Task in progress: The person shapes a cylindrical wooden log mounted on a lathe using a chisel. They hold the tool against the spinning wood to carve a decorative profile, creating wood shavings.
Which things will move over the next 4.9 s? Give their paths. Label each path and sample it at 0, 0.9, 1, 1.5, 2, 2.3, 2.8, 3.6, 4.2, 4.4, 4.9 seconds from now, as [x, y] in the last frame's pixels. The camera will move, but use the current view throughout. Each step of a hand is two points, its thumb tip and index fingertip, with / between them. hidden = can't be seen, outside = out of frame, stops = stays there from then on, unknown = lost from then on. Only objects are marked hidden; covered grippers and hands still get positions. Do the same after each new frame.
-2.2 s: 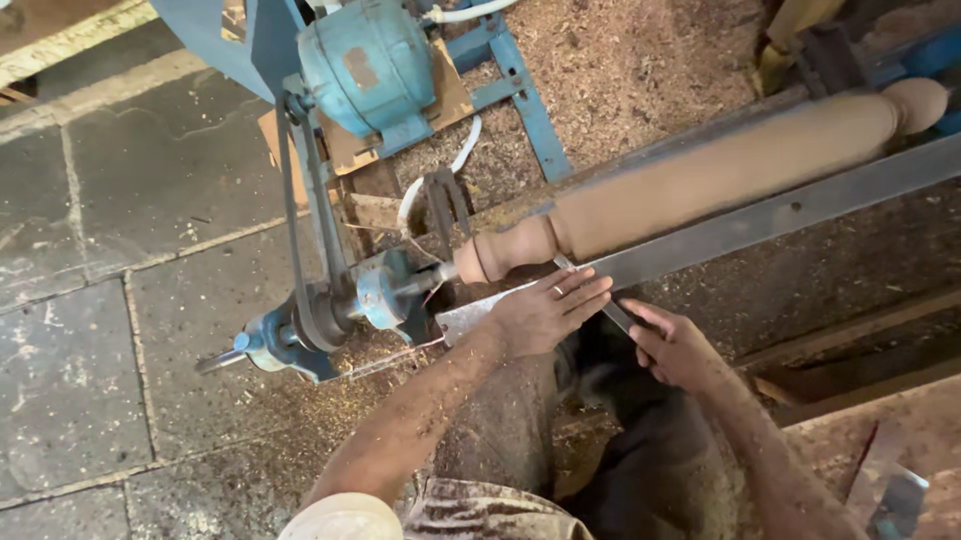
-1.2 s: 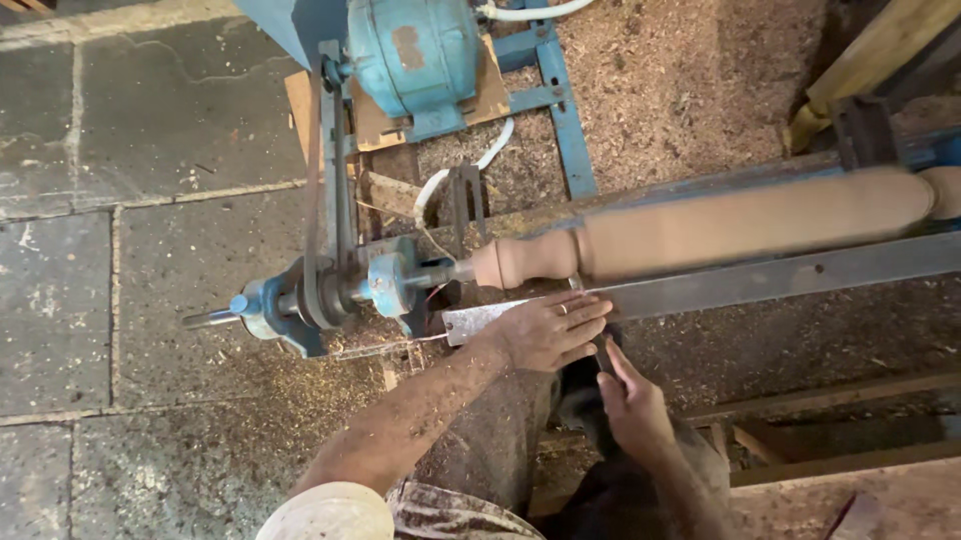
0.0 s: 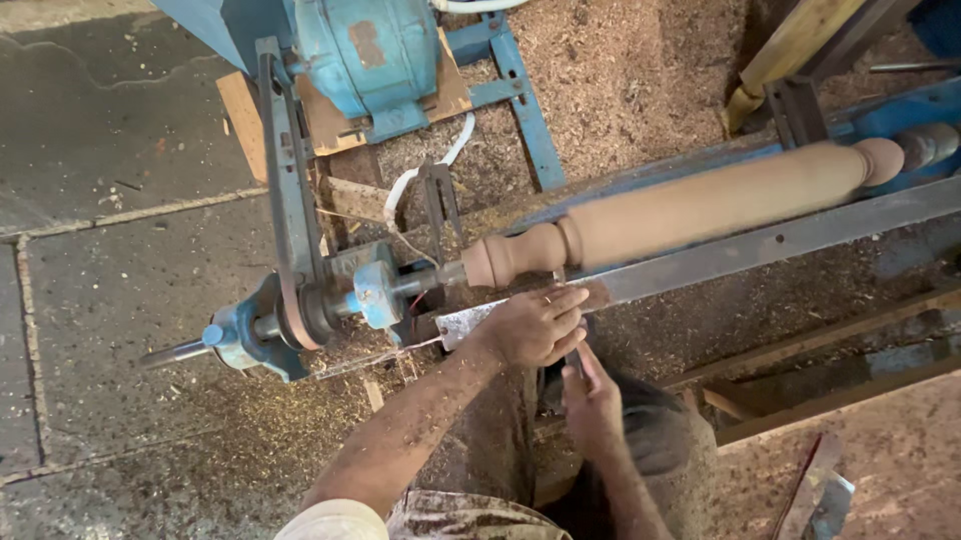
narrow flat steel chisel: [575, 360] [595, 345] [583, 356] [551, 374] [515, 361] [519, 357] [563, 361] [610, 360] [582, 361] [570, 364] [536, 363]
left hand: [583, 336]/[578, 313] [582, 340]/[587, 307] [581, 339]/[582, 311] [579, 334]/[575, 315] [576, 317]/[577, 304] [576, 315]/[577, 303] [582, 323]/[588, 302] [578, 340]/[597, 298] [586, 334]/[586, 303] [588, 331]/[580, 307] [586, 319]/[576, 304]
right hand: [566, 372]/[573, 340] [589, 361]/[592, 328] [573, 368]/[582, 334] [536, 369]/[544, 362] [531, 345]/[515, 354] [530, 340]/[515, 345] [565, 356]/[553, 370] [602, 350]/[590, 356] [578, 354]/[567, 362] [567, 354]/[558, 364] [546, 346]/[535, 350]

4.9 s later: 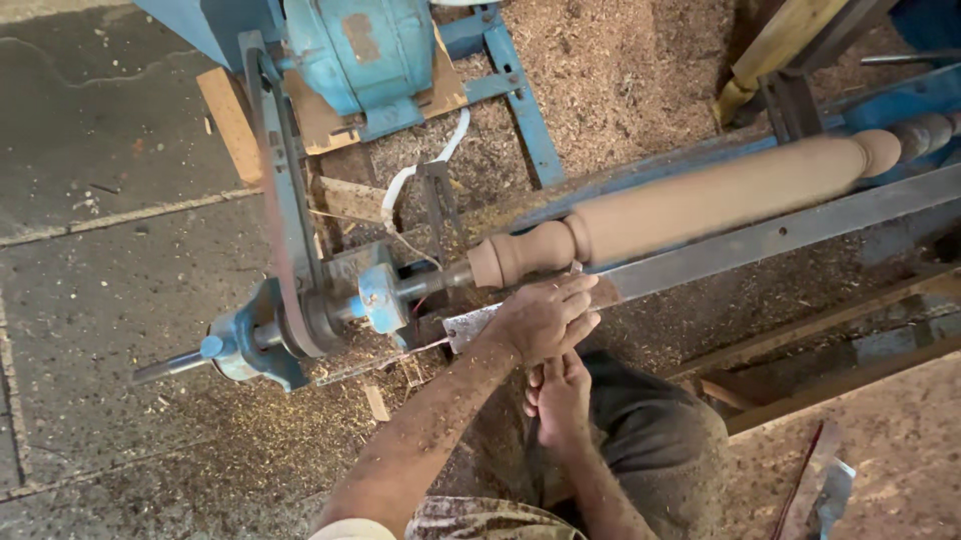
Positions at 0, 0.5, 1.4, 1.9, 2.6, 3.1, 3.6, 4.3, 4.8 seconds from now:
narrow flat steel chisel: [547, 368] [588, 387] [746, 497] stops
wide blue chisel with handle: [832, 501] [832, 501] [820, 518] [665, 396] [616, 327] [590, 347] [568, 363] [588, 382] [768, 456]
left hand: [594, 321]/[583, 306] [580, 358]/[591, 326] [546, 441]/[544, 435] [551, 396]/[582, 382] [545, 354]/[589, 305] [549, 338]/[576, 303] [553, 337]/[570, 302] [546, 331]/[576, 312] [546, 370]/[566, 347]
right hand: [552, 348]/[541, 353] [564, 375]/[559, 378] [733, 484]/[742, 476] [649, 448]/[645, 420] [610, 387]/[618, 347] [571, 401]/[586, 369] [544, 402]/[568, 375] [566, 410]/[578, 380] [743, 494]/[715, 453]

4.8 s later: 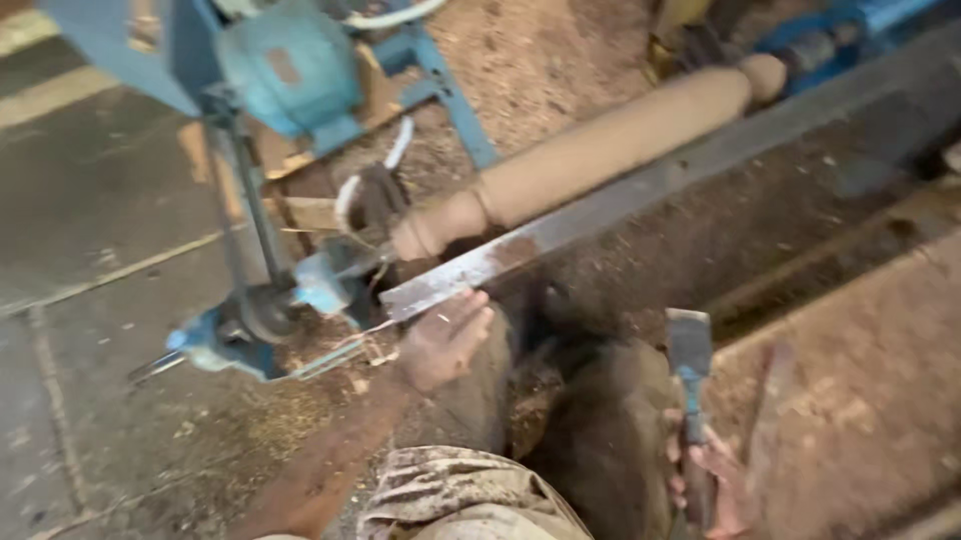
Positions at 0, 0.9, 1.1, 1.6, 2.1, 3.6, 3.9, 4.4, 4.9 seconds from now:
wide blue chisel with handle: [691, 393] [523, 295] [511, 297] [486, 309] [498, 308] [483, 319] [502, 326] [530, 297] [506, 304]
left hand: [478, 339]/[486, 311] [490, 338]/[518, 285] [489, 329]/[515, 286] [488, 319]/[504, 287] [488, 317]/[505, 286] [492, 314]/[501, 284] [496, 328]/[519, 303] [490, 326]/[523, 283] [504, 320]/[509, 284]
right hand: [696, 445]/[674, 413] [560, 357]/[560, 330] [548, 364]/[543, 334] [524, 375]/[528, 343] [541, 365]/[537, 338] [519, 371]/[519, 349] [561, 368]/[538, 371] [581, 336]/[572, 320] [548, 366]/[544, 336]

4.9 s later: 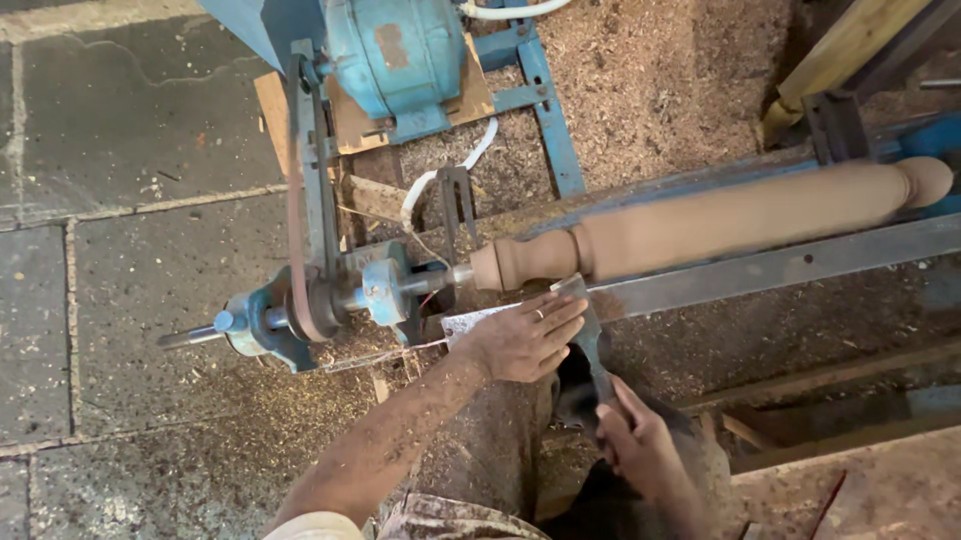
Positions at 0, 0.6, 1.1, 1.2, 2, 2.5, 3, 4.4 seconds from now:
wide blue chisel with handle: [593, 360] [555, 372] [532, 377] [530, 384] [812, 505] outside outside hidden
long round-nosed steel chisel: hidden hidden hidden hidden hidden [664, 492] [736, 505] [571, 380]
left hand: [564, 356]/[577, 317] [564, 346]/[565, 316] [561, 338]/[558, 315] [559, 336]/[555, 314] [472, 236]/[448, 185] [459, 360]/[455, 326] [506, 397]/[508, 373] [555, 348]/[567, 332]
right hand: [601, 414]/[598, 377] [549, 416]/[564, 381] [520, 412]/[548, 379] [514, 408]/[544, 375] [748, 510]/[748, 513] outside [655, 533]/[641, 539] [577, 439]/[581, 401]

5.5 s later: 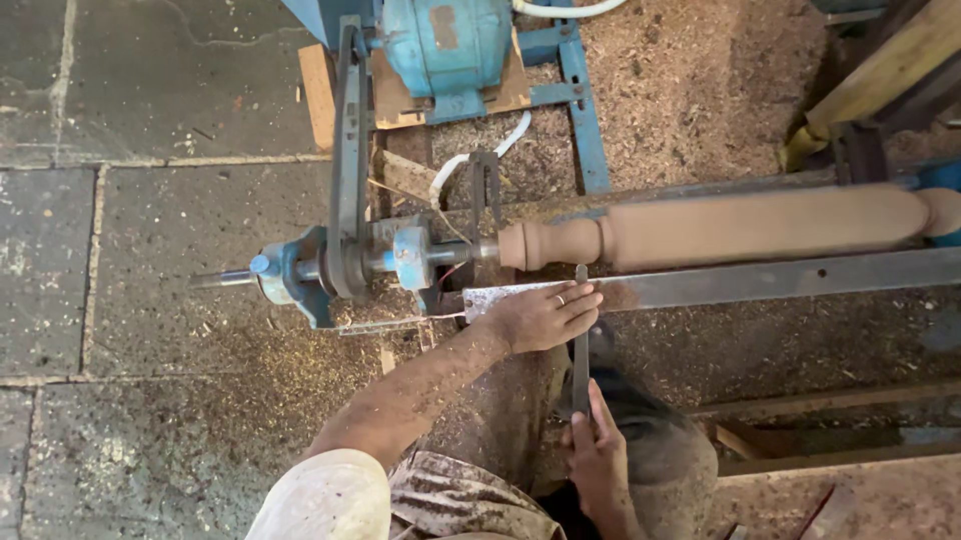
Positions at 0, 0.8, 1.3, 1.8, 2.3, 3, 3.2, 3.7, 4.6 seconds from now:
long round-nosed steel chisel: [581, 364] [593, 356] [596, 352] [601, 347] [613, 344] [554, 358] [544, 355] stops
left hand: [572, 325]/[590, 310] [578, 321]/[590, 301] [576, 320]/[589, 297] [573, 322]/[587, 296] [572, 319]/[588, 292] [535, 323]/[556, 310] [524, 326]/[550, 309] stops
right hand: [575, 418]/[588, 383] [599, 411]/[607, 375] [610, 408]/[612, 371] [621, 404]/[619, 362] [637, 392]/[635, 351] [562, 414]/[570, 377] [541, 412]/[554, 377] [540, 406]/[555, 371] [541, 403]/[555, 369]

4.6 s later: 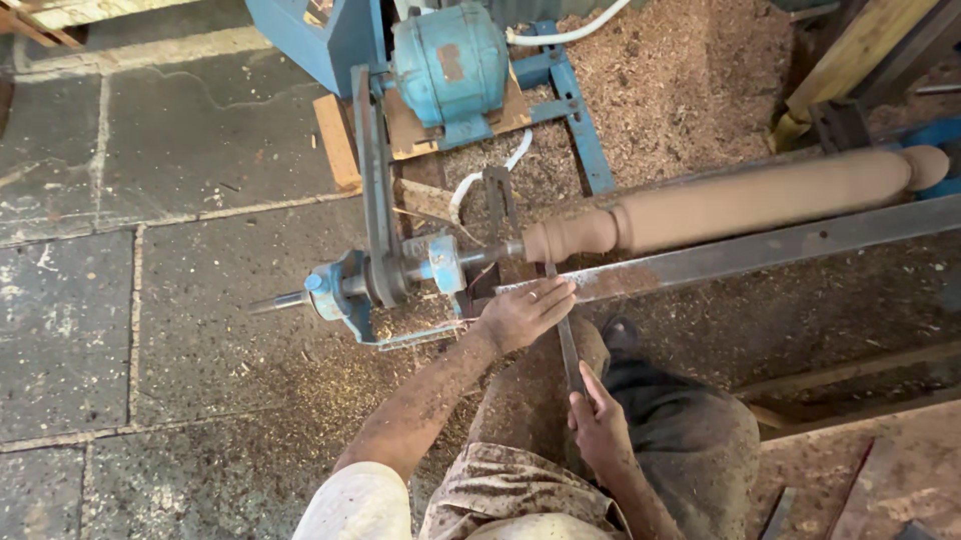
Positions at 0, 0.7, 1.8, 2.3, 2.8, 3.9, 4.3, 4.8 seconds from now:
narrow flat steel chisel: [778, 515] [778, 515] [778, 515] [778, 515] [778, 515] [778, 515] [746, 486] [715, 458]
long round-nosed steel chisel: [568, 345] [567, 346] [569, 348] [569, 345] [572, 344] [592, 347] [758, 473] [658, 402]
left hand: [550, 320]/[569, 297] [548, 316]/[566, 294] [548, 317]/[566, 294] [547, 314]/[566, 293] [550, 314]/[564, 292] [556, 323]/[564, 298] [565, 375]/[567, 338] [598, 452]/[605, 416]
right hand: [571, 397]/[578, 364] [573, 395]/[578, 362] [579, 397]/[582, 365] [580, 395]/[584, 361] [585, 392]/[585, 358] [623, 395]/[618, 362] [719, 471]/[722, 446] [690, 474]/[705, 474]

